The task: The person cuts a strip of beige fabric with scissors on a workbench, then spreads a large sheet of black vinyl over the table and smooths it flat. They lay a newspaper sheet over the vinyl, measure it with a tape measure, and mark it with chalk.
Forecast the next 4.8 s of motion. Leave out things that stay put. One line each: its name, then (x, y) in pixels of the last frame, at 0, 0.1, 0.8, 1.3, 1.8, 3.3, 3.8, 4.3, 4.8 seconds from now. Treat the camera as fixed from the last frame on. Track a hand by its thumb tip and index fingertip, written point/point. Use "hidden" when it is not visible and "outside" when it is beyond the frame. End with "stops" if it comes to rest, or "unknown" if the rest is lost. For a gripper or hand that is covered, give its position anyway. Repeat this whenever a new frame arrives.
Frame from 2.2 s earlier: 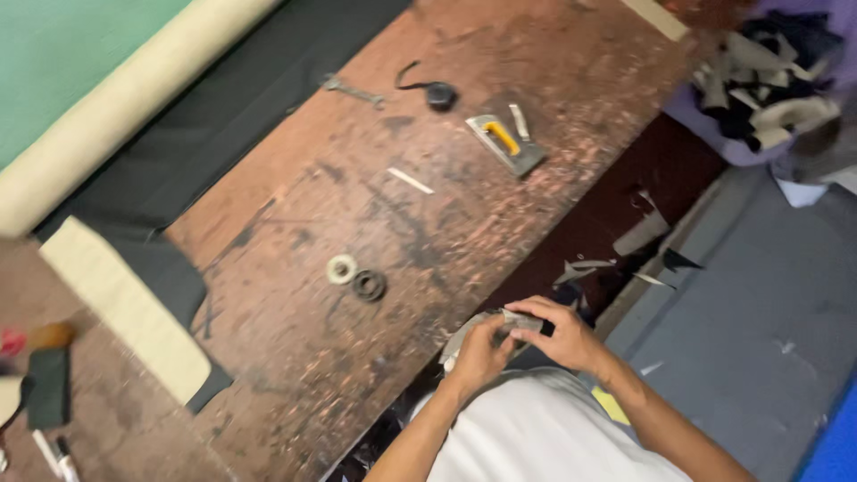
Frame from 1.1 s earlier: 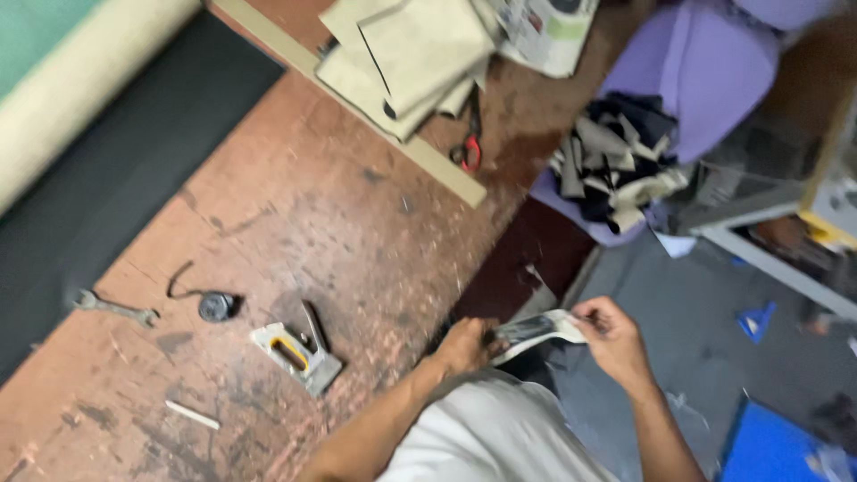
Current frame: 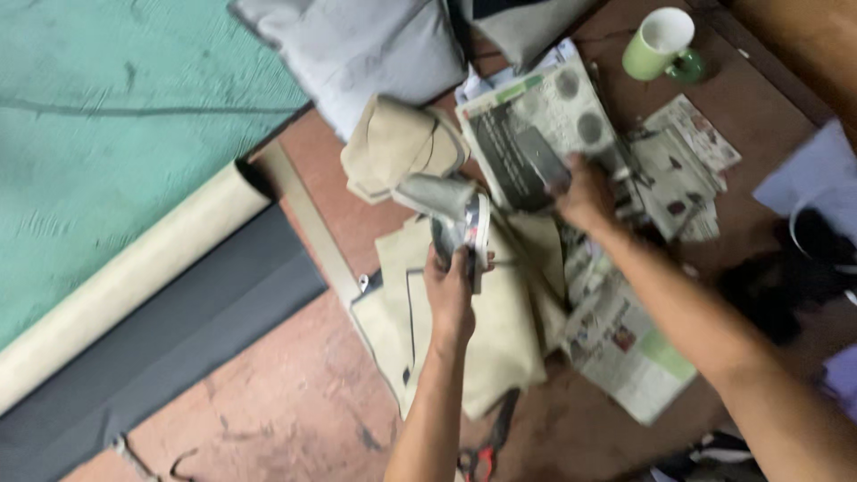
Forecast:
newspaper pattern piece: (453, 214) (461, 197) (519, 148) (509, 154) hidden hidden hidden hidden hidden
flat grey metal plate: (542, 158) (542, 158) (568, 139) (543, 151) hidden hidden hidden hidden hidden
rolled black vinyl sheet: (167, 335) (167, 335) (167, 335) (167, 335) (167, 335) (167, 335) (167, 335) (167, 335) (18, 450)
left hand: (463, 250)/(463, 240) (469, 223)/(469, 212) (543, 193)/(538, 189) (420, 480)/(420, 458) outside outside outside outside outside
right hand: (548, 182)/(569, 148) (546, 192)/(570, 153) (572, 155)/(569, 156) (546, 263)/(550, 236) unknown

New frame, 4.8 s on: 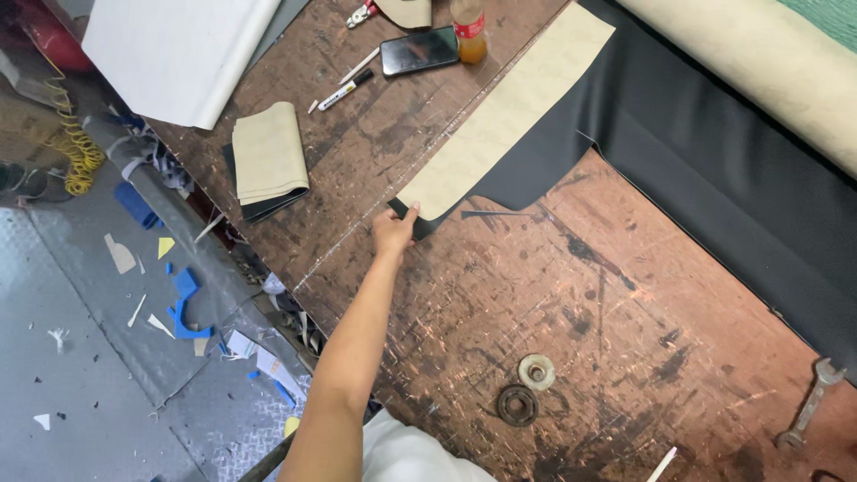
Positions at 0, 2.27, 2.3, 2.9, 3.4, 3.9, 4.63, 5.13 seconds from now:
long beige fabric strip: (509, 110) (421, 200) (422, 200) (399, 236) (399, 236) (402, 245) (381, 263) (376, 266)
rolled black vinyl sheet: (730, 181) (636, 230) (630, 234) (387, 286) stops
pale round metal weight: (537, 372) (537, 372) (537, 372) (561, 412) (579, 449) (579, 449) hidden hidden
left hand: (419, 201)/(414, 212) (343, 287)/(323, 302) (344, 287)/(322, 304) (328, 301)/(307, 287) (385, 221)/(394, 186) (399, 249)/(441, 199) unknown
right hand: (855, 403)/outside (763, 224)/(780, 202) (763, 224)/(780, 202) (555, 412)/(553, 396) (498, 402)/(505, 398) (364, 322)/(375, 325) (354, 322)/(368, 332) (352, 325)/(367, 332)

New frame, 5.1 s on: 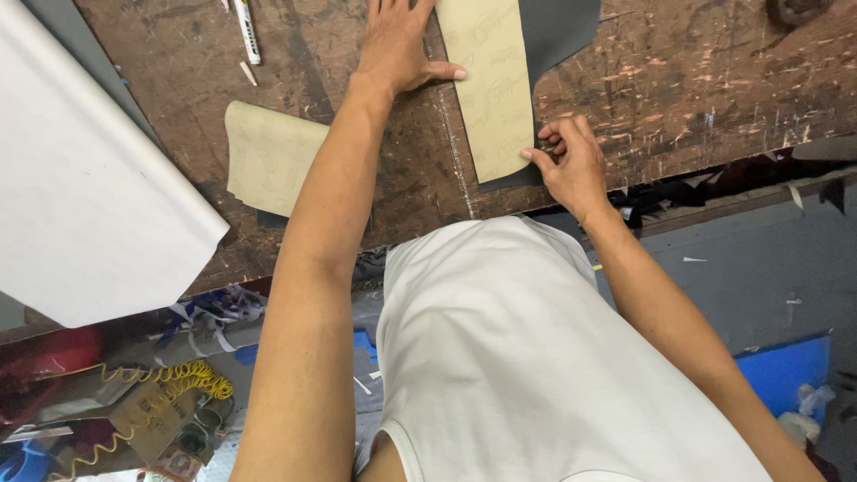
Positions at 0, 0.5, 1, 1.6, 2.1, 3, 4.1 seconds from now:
long beige fabric strip: (487, 64) (485, 47) (484, 46) (485, 57) (485, 60) (486, 71) (482, 52)

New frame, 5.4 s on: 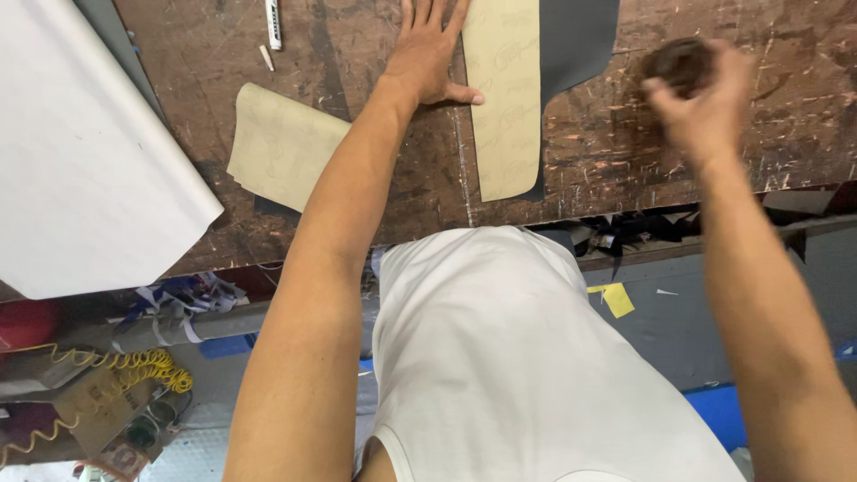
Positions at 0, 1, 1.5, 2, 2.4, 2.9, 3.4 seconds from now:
long beige fabric strip: (503, 74) outside outside outside outside outside outside
dark metal ring weight: (680, 68) (518, 136) stops
right hand: (648, 87)/(703, 38) outside outside outside outside outside (818, 16)/outside

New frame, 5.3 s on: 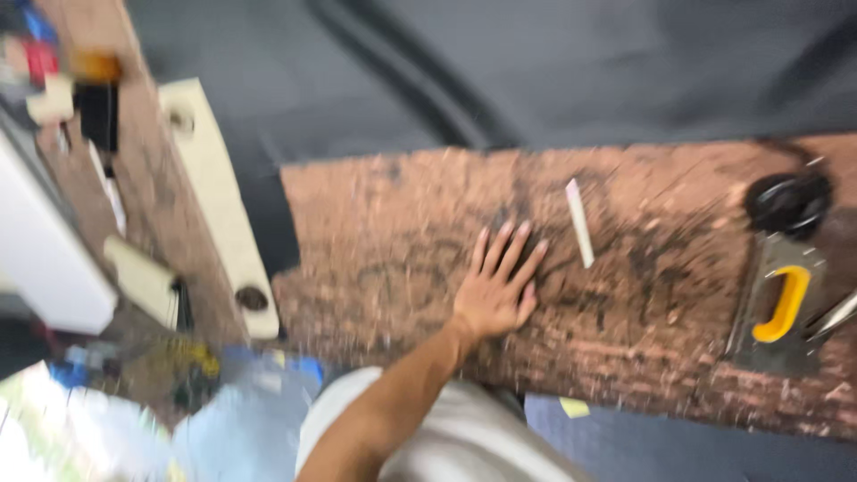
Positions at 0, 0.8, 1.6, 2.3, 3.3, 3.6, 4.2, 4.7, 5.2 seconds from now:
long beige fabric strip: (218, 208) (218, 208) (218, 208) (243, 253) (242, 254) (243, 252) (240, 245) (236, 238) (236, 237)
red and black scissors: hidden (657, 412) (276, 379) (242, 343) (240, 341) (240, 341) (242, 343) (246, 347) (260, 355)
left hand: (532, 288)/(544, 243) (452, 315)/(455, 295) (245, 336)/(254, 333) (267, 340)/(277, 337) stops

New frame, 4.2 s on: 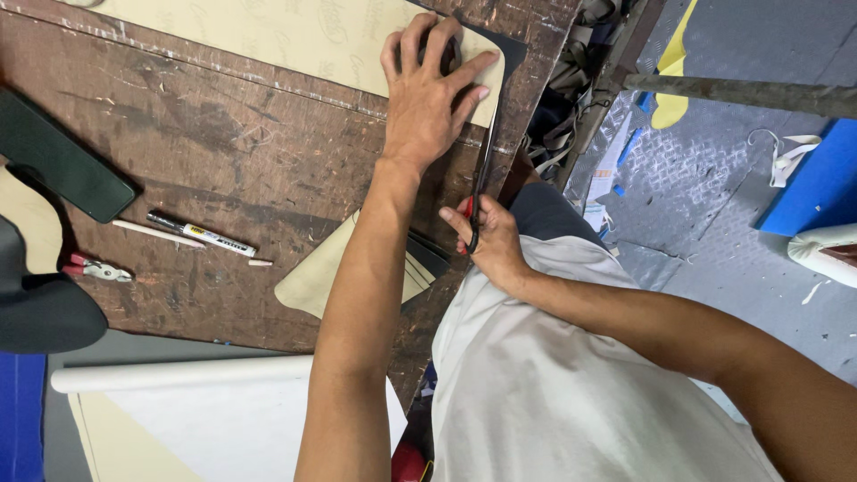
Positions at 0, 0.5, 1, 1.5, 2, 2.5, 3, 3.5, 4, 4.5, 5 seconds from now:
long beige fabric strip: (315, 33) (301, 31) (299, 30) (328, 34) (348, 33) (356, 38) (364, 40) (362, 34) (354, 31) (333, 22) (322, 20)
red and black scissors: (479, 185) (488, 176) (508, 163) (538, 135) (559, 116) (568, 94) (565, 74) (556, 58) (545, 50) (528, 41) (513, 29)
left hand: (487, 94)/(491, 59) (489, 98)/(491, 60) (486, 100)/(490, 59) (487, 95)/(490, 56) (488, 92)/(475, 35) (489, 91)/(468, 38) (494, 86)/(445, 48) stops
right hand: (445, 214)/(458, 216) (454, 208)/(467, 209) (481, 203)/(495, 198) (526, 190)/(539, 180) (562, 174)/(579, 156) (578, 154)/(593, 131) (580, 134)/(591, 106) (574, 120)/(584, 93) (559, 108)/(570, 80) (543, 101)/(552, 70) (528, 89)/(537, 58)

